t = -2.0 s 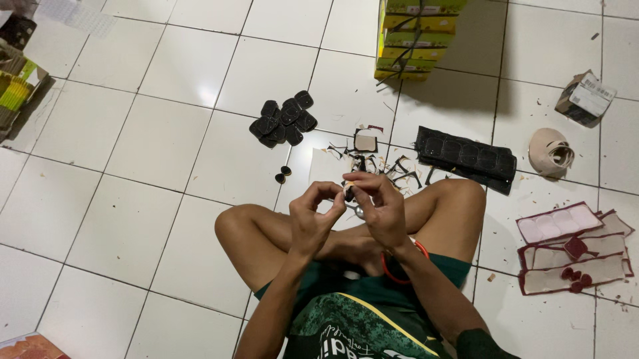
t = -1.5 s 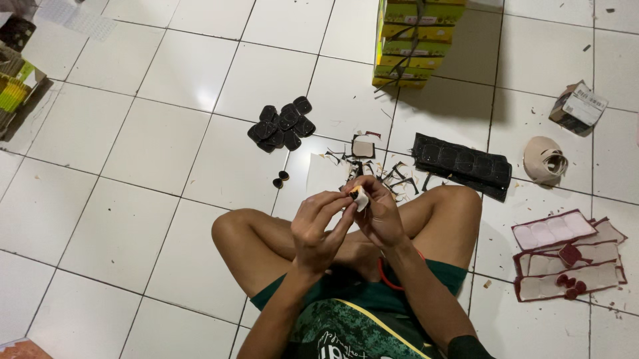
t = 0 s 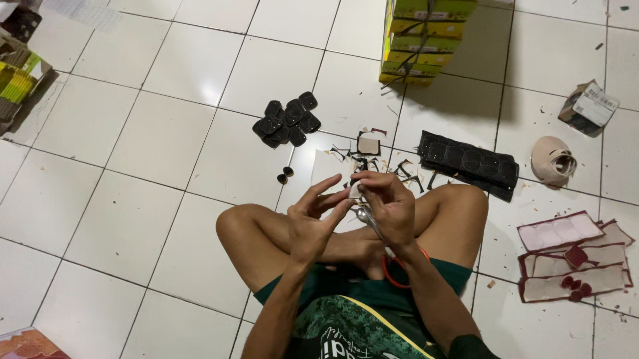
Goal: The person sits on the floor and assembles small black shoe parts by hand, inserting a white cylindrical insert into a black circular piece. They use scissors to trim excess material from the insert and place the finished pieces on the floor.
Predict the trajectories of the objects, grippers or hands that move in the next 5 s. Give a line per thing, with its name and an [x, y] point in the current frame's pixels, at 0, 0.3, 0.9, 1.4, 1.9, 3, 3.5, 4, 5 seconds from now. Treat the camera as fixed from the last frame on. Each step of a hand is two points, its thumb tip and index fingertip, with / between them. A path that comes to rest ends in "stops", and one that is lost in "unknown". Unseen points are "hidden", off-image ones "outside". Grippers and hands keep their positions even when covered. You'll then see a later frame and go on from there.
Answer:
small black patch with tan backing: [356, 188] [355, 188] [347, 194] [352, 187] [343, 185] [344, 190] [355, 186] [348, 186] [343, 197]
left hand: [350, 205]/[341, 176] [351, 199]/[329, 168] [347, 201]/[328, 187] [348, 196]/[331, 173] [342, 192]/[342, 187] [340, 196]/[343, 188] [353, 194]/[351, 182] [338, 178]/[341, 169] [339, 199]/[323, 181]
right hand: [362, 188]/[364, 184] [362, 187]/[363, 183] [351, 203]/[346, 188] [358, 187]/[354, 178] [354, 195]/[354, 181] [354, 193]/[353, 183] [365, 193]/[359, 179] [357, 184]/[349, 181] [350, 202]/[350, 190]

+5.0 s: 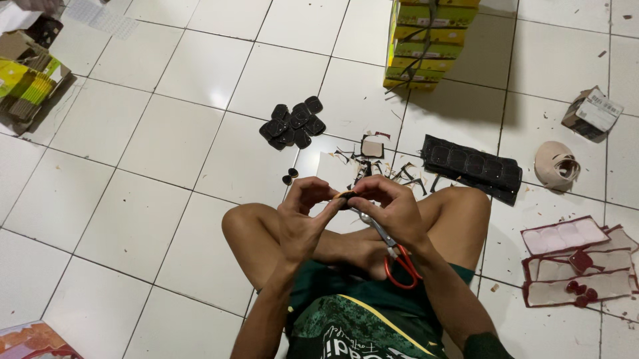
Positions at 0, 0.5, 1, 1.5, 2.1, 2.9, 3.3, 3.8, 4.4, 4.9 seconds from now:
small black patch with tan backing: [346, 198] [347, 201] [357, 186] [369, 149] [349, 141] [346, 159] [337, 153] [338, 160] [342, 159] [342, 171]
left hand: [343, 200]/[328, 182] [343, 203]/[332, 173] [351, 187]/[342, 166] [364, 147]/[353, 130] [347, 152]/[342, 138] [337, 159]/[345, 162] [328, 155]/[327, 145] [335, 166]/[331, 157] [341, 167]/[334, 149] [336, 175]/[329, 154]
right hand: [354, 203]/[354, 192] [355, 206]/[355, 199] [364, 190]/[362, 182] [379, 151]/[374, 146] [358, 144]/[349, 129] [350, 161]/[347, 148] [348, 160]/[347, 149] [349, 160]/[343, 152] [350, 161]/[350, 147] [356, 172]/[351, 170]

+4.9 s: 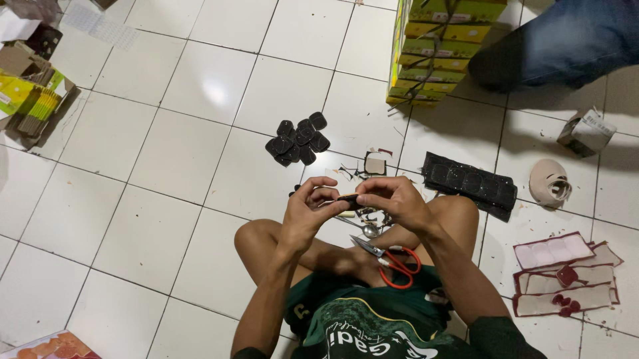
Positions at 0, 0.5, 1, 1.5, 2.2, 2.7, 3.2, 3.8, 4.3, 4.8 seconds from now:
small black patch with tan backing: [349, 200] [347, 198] [348, 200] [345, 195] [302, 200] [302, 202] [315, 210] [319, 209] [324, 212] [290, 197]
left hand: [344, 206]/[337, 185] [346, 198]/[325, 176] [341, 196]/[329, 177] [347, 201]/[348, 190] [302, 197]/[301, 192] [301, 204]/[295, 191] [303, 208]/[305, 196] [314, 212]/[294, 198] [316, 209]/[301, 203] [244, 213]/[239, 211]
right hand: [362, 201]/[357, 198] [356, 203]/[353, 193] [356, 202]/[358, 200] [353, 192]/[353, 188] [304, 198]/[300, 186] [306, 201]/[303, 193] [317, 209]/[311, 200] [322, 208]/[318, 200] [319, 213]/[313, 204] [278, 185]/[281, 175]

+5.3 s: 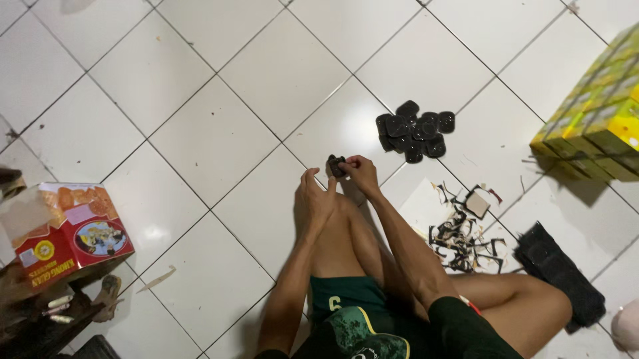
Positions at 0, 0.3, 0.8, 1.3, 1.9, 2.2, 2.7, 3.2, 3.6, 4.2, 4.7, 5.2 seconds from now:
small black patch with tan backing: [337, 168] [288, 150] [279, 154] [317, 143] [344, 156] [366, 149] [477, 207] [540, 219] [534, 217] stops
red-handled scissors: [462, 299] [462, 299] [462, 299] [462, 299] [462, 299] [462, 299] [462, 299] [462, 299] [462, 299] [458, 314] [499, 322] [509, 322]
square black patch with pale backing: [476, 203] [476, 203] [476, 203] [476, 203] [476, 203] [476, 203] [476, 203] [480, 209] [491, 215] [474, 232] [461, 245] [432, 230]
pile of black rounded patches: [414, 132] [414, 132] [414, 132] [418, 130] [417, 161] [383, 172] [377, 182] stops
small black discs: [333, 160] [283, 144] [280, 143] [321, 144] [348, 152] [371, 144] [486, 209] [554, 223] [548, 221] stops
left hand: [336, 166]/[316, 157] [315, 157]/[292, 152] [319, 156]/[301, 145] [335, 144]/[327, 120] [361, 156]/[349, 144] [386, 137]/[376, 139] [480, 197]/[473, 180] [493, 211]/[505, 198] [511, 222]/[513, 213] [481, 248]/[481, 232] [469, 269]/[467, 257] [443, 243]/[439, 237]
right hand: [325, 152]/[333, 151] [271, 135]/[278, 128] [289, 147]/[296, 132] [369, 132]/[390, 94] [429, 128]/[457, 112] [385, 139]/[398, 122] [486, 199]/[490, 190] [550, 204]/[592, 208] [504, 227]/[508, 221] [439, 304]/[458, 288] [466, 300]/[507, 292] [531, 337]/[464, 296]

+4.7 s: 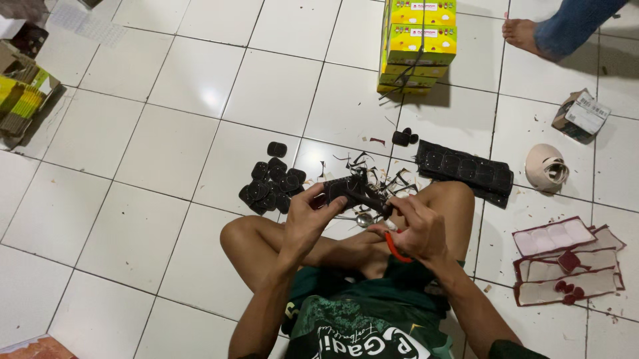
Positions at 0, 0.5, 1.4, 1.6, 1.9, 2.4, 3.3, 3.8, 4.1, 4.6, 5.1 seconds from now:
red-handled scissors: [389, 225] [396, 222] [381, 225] [378, 221] [391, 194] [365, 232] [373, 242] [376, 236] stops
square black patch with pale backing: [342, 189] [328, 195] [324, 180] [326, 180] [341, 199] [313, 177] [328, 195] [342, 203] [343, 206] [348, 209] [348, 212]
left hand: [343, 201]/[343, 194] [330, 197]/[329, 195] [332, 185]/[321, 172] [328, 196]/[333, 189] [338, 216]/[346, 208] [322, 182]/[300, 151] [336, 202]/[336, 187] [348, 209]/[349, 195] [350, 211]/[349, 196] [356, 216]/[355, 199] [351, 219]/[353, 200]
right hand: [370, 228]/[392, 202] [423, 223]/[374, 228] [368, 226]/[365, 222] [370, 220]/[360, 217] [365, 201]/[368, 188] [356, 234]/[346, 222] [362, 247]/[363, 253] [369, 237]/[359, 238] [370, 240]/[356, 237] [370, 238]/[359, 235] [370, 239]/[368, 244]

